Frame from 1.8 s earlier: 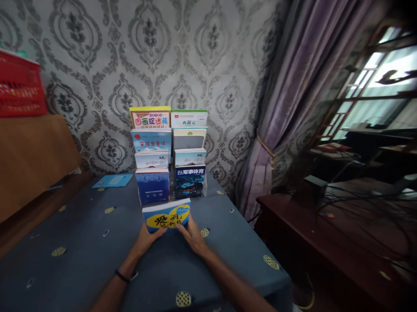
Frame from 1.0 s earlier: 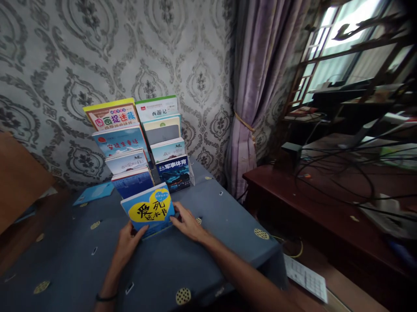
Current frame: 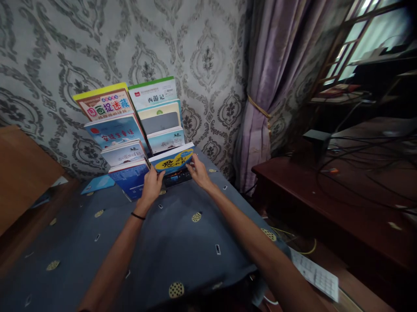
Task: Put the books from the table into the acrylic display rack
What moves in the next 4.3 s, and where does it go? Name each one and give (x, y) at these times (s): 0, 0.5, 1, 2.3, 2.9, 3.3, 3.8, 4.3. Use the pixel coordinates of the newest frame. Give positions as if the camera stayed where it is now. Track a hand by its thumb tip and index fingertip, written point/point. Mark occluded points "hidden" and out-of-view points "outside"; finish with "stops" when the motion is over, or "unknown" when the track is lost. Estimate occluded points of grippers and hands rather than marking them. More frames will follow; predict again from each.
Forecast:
left hand: (163, 171)/(162, 164) (166, 173)/(161, 163) (163, 170)/(161, 168) (164, 173)/(163, 173) stops

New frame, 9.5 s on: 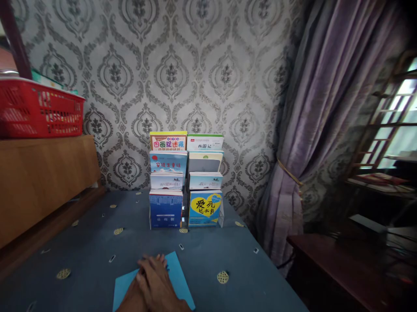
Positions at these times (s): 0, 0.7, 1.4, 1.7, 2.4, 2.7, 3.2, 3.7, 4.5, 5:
light blue book with girl on cover: (154, 284) (149, 294) (149, 294) (148, 299) (148, 294) (155, 296) (161, 309) stops
left hand: (163, 286)/(170, 272) (132, 291)/(133, 270) (141, 300)/(135, 275) outside/(146, 292) outside (133, 300)/outside (132, 298)/(132, 295) (138, 283)/(146, 259) (143, 280)/(146, 261) (137, 260)/(143, 252)
right hand: (139, 279)/(137, 262) (147, 281)/(153, 253) outside/(168, 280) outside/(167, 289) (177, 308)/(173, 304) (181, 292)/(185, 291) (176, 255)/(177, 253) (139, 282)/(145, 259) outside/(158, 299) outside/(125, 301)

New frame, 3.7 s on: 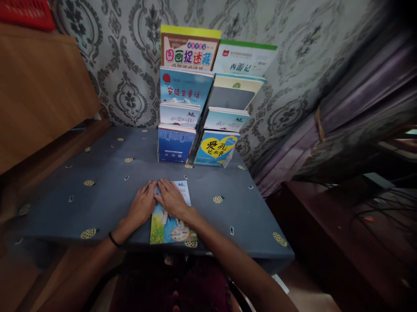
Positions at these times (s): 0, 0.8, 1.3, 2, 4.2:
light blue book with girl on cover: (173, 213) (173, 213) (173, 213) (173, 213) (192, 190)
left hand: (152, 196)/(158, 182) (156, 195)/(157, 184) (150, 182)/(154, 177) (151, 182)/(153, 179) (170, 171)/(175, 172)
right hand: (153, 195)/(156, 182) (165, 232)/(169, 206) (141, 229)/(143, 205) (157, 205)/(163, 186) (201, 180)/(193, 172)

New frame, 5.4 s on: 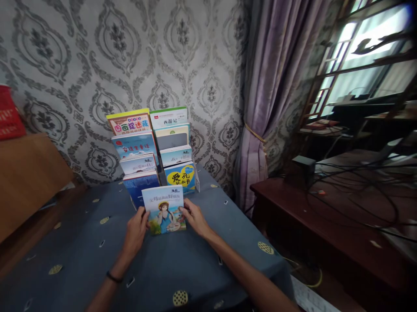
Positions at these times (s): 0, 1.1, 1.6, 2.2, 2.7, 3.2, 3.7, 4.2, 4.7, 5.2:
light blue book with girl on cover: (166, 210) (173, 196) (175, 196) (177, 221) (174, 220) (184, 206) (183, 178) stops
left hand: (150, 212)/(148, 217) (160, 206)/(161, 210) (161, 207)/(163, 208) (165, 220)/(172, 217) (165, 220)/(172, 217) (167, 213)/(172, 210) (170, 178)/(171, 177) (172, 179)/(173, 175) (171, 180)/(172, 178) (169, 174)/(171, 162)
right hand: (180, 207)/(180, 209) (187, 197)/(184, 194) (189, 197)/(185, 196) (189, 220)/(181, 217) (194, 255)/(183, 232) (190, 210)/(188, 205) (192, 175)/(192, 173) stops

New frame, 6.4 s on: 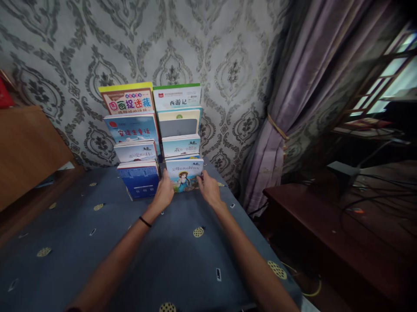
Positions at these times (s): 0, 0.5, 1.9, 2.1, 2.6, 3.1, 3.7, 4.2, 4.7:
left hand: (171, 182)/(166, 164) (170, 183)/(167, 165) (171, 183)/(166, 166) (170, 183)/(166, 166) (169, 181)/(162, 160) (165, 181)/(164, 158) (170, 194)/(167, 177) (176, 179)/(162, 163) (177, 177)/(165, 160)
right hand: (197, 177)/(198, 176) (197, 181)/(196, 178) (198, 168)/(195, 165) (199, 169)/(197, 166) (195, 168)/(190, 156) (194, 167)/(187, 156) (195, 169)/(188, 157) (195, 173)/(195, 165) (196, 178)/(193, 174)

